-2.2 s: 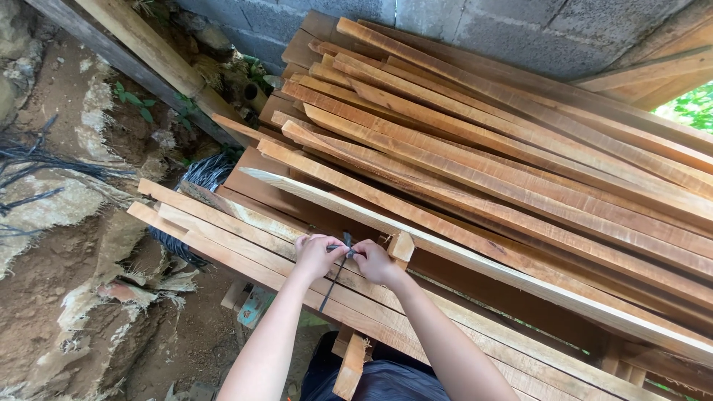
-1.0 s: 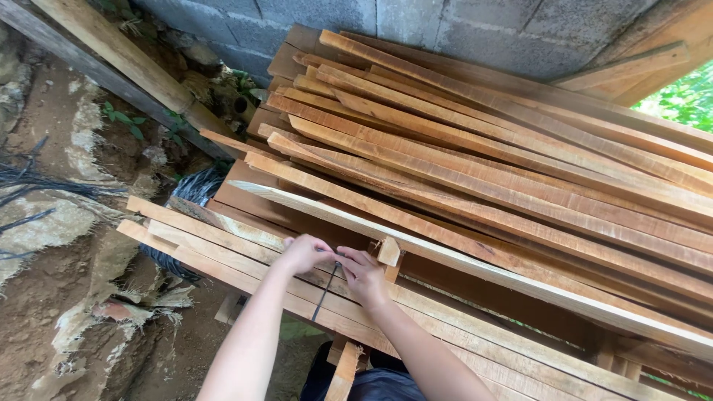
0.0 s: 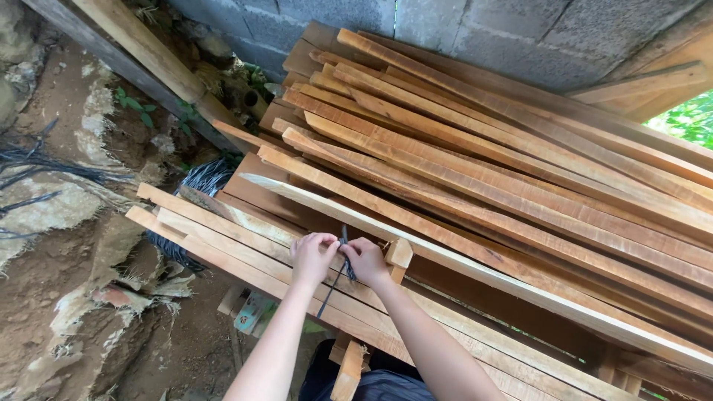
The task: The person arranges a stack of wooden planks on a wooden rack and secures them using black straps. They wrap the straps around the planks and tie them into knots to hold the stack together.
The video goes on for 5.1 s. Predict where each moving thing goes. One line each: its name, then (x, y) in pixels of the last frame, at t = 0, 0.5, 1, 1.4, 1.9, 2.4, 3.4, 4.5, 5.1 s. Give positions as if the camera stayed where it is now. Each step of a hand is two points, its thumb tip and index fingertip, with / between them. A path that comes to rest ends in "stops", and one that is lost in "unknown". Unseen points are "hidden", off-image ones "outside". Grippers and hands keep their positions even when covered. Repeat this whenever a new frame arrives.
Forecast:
black plastic strap: (344, 258) (346, 260) (347, 256) (339, 263) (335, 271) stops
black plastic strap: hidden hidden hidden hidden hidden hidden (206, 258) (223, 281) (305, 273)
stack of pale wooden planks: (451, 350) (451, 350) (451, 350) (448, 345) (437, 336) (432, 338) (477, 325) stops
left hand: (338, 245)/(335, 241) (350, 255)/(345, 256) (343, 253)/(347, 253) (301, 290)/(265, 305) (297, 292)/(317, 288) (308, 294)/(326, 307) (178, 255)/(184, 255) (199, 267)/(199, 259) (284, 288)/(290, 282)
right hand: (343, 248)/(343, 250) (349, 239)/(342, 244) (349, 232)/(343, 237) (329, 263)/(352, 279) (320, 273)/(349, 272) (323, 256)/(341, 238) (231, 254)/(241, 251) (206, 302)/(200, 303) (286, 306)/(286, 306)

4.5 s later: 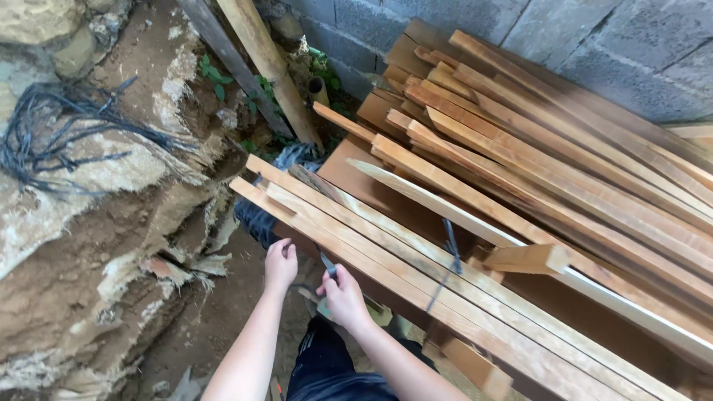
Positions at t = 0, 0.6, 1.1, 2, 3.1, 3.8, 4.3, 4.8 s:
black plastic strap: (328, 264) (454, 262) (609, 348) outside outside outside outside outside
stack of pale wooden planks: (524, 334) (524, 334) (524, 334) (524, 334) (444, 312) (468, 322) (477, 332) (516, 345)
left hand: (292, 248)/(290, 240) (422, 276)/(424, 270) (591, 363)/(584, 350) outside/(635, 379) outside/(624, 382) outside outside/(652, 399) outside
right hand: (329, 282)/(324, 282) (444, 293)/(444, 293) (626, 384)/(624, 399) outside outside outside outside outside

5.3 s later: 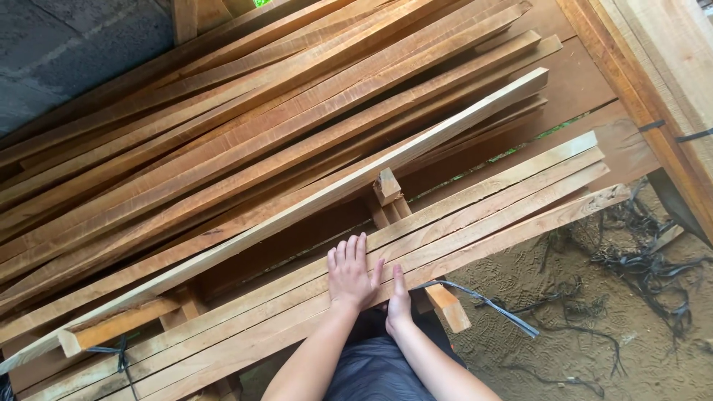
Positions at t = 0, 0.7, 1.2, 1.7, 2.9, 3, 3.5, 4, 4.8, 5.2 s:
black plastic strap: (474, 294) (414, 256) (406, 269) (407, 316) hidden hidden (350, 221) (383, 304) (335, 205) (349, 210)
left hand: (381, 260)/(358, 233) (401, 300)/(389, 273) (393, 306)/(391, 309) (374, 327)/(375, 325) (349, 242)/(346, 254) (350, 240)/(347, 253) (346, 212)/(354, 227) (361, 220)/(361, 231) (363, 225)/(360, 237) (363, 221)/(363, 225)
right hand: (399, 269)/(386, 270) (380, 307)/(392, 314) (395, 296)/(389, 285) (426, 344)/(421, 341) (374, 292)/(372, 293) (374, 290)/(372, 290) (379, 296)/(378, 295) (384, 316)/(391, 323) (349, 244)/(354, 240) (358, 238)/(353, 237)

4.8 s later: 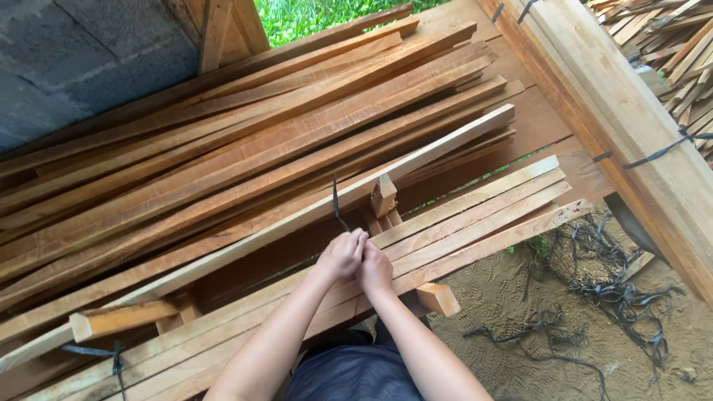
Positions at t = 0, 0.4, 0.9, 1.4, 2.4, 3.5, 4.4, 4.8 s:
black plastic strap: (340, 218) (351, 224) (351, 225) (350, 228) (354, 223) (356, 233) stops
left hand: (366, 235)/(363, 247) (364, 236)/(364, 240) (357, 229)/(360, 244) (357, 233)/(356, 235) (351, 230)/(353, 225) (356, 239)/(358, 237) (356, 228)/(359, 237) (356, 232)/(364, 238)
right hand: (352, 255)/(356, 253) (361, 250)/(356, 248) (358, 232)/(354, 235) (354, 246)/(354, 233) (356, 237)/(352, 232) (358, 231)/(362, 235) (359, 244)/(353, 225) (353, 242)/(356, 252)

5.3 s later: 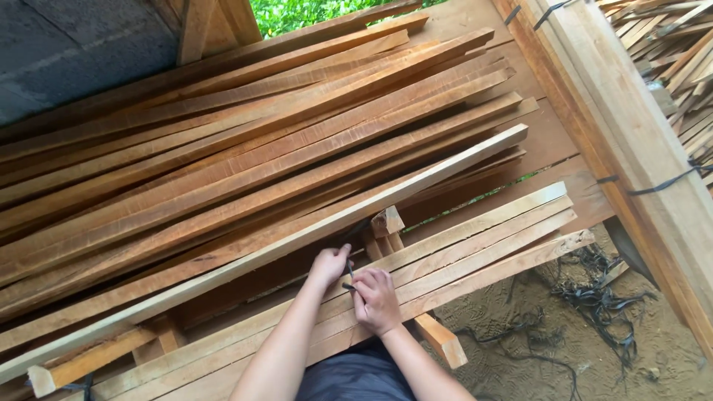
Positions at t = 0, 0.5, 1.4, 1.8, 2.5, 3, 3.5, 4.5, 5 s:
left hand: (346, 246)/(347, 265) (351, 252)/(357, 265) (346, 249)/(354, 258) (350, 289)/(345, 271) (355, 307)/(348, 274) (357, 348)/(352, 284) (344, 259)/(345, 258) (342, 246)/(347, 250) (335, 245)/(339, 248)

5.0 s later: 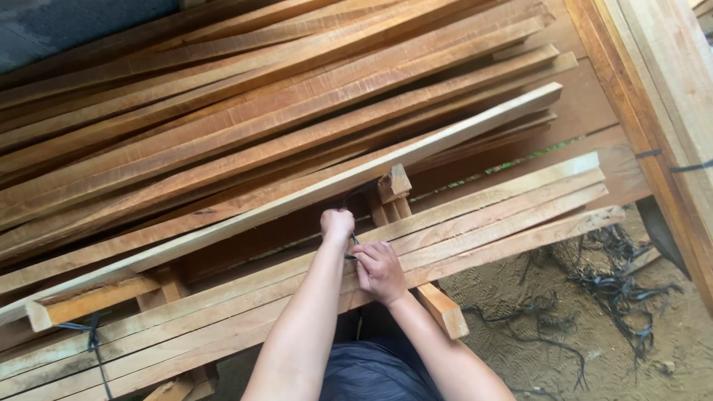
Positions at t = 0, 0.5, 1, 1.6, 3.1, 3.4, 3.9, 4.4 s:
black plastic strap: (354, 241) (355, 231) (356, 238) (355, 232) (365, 235) (365, 224) (370, 231) (368, 229)
left hand: (342, 212)/(346, 216) (358, 239)/(358, 237) (357, 217)/(365, 228) (347, 213)/(355, 218) (357, 231)/(359, 225) (357, 232)/(358, 227) (357, 229)/(357, 224) (359, 224)/(360, 230)
right hand: (357, 258)/(354, 261) (357, 256)/(354, 258) (356, 256)/(355, 257) (362, 244)/(357, 247) (359, 223)/(364, 221) (359, 232)/(352, 224) (361, 234)/(363, 237) (355, 235)/(359, 243)

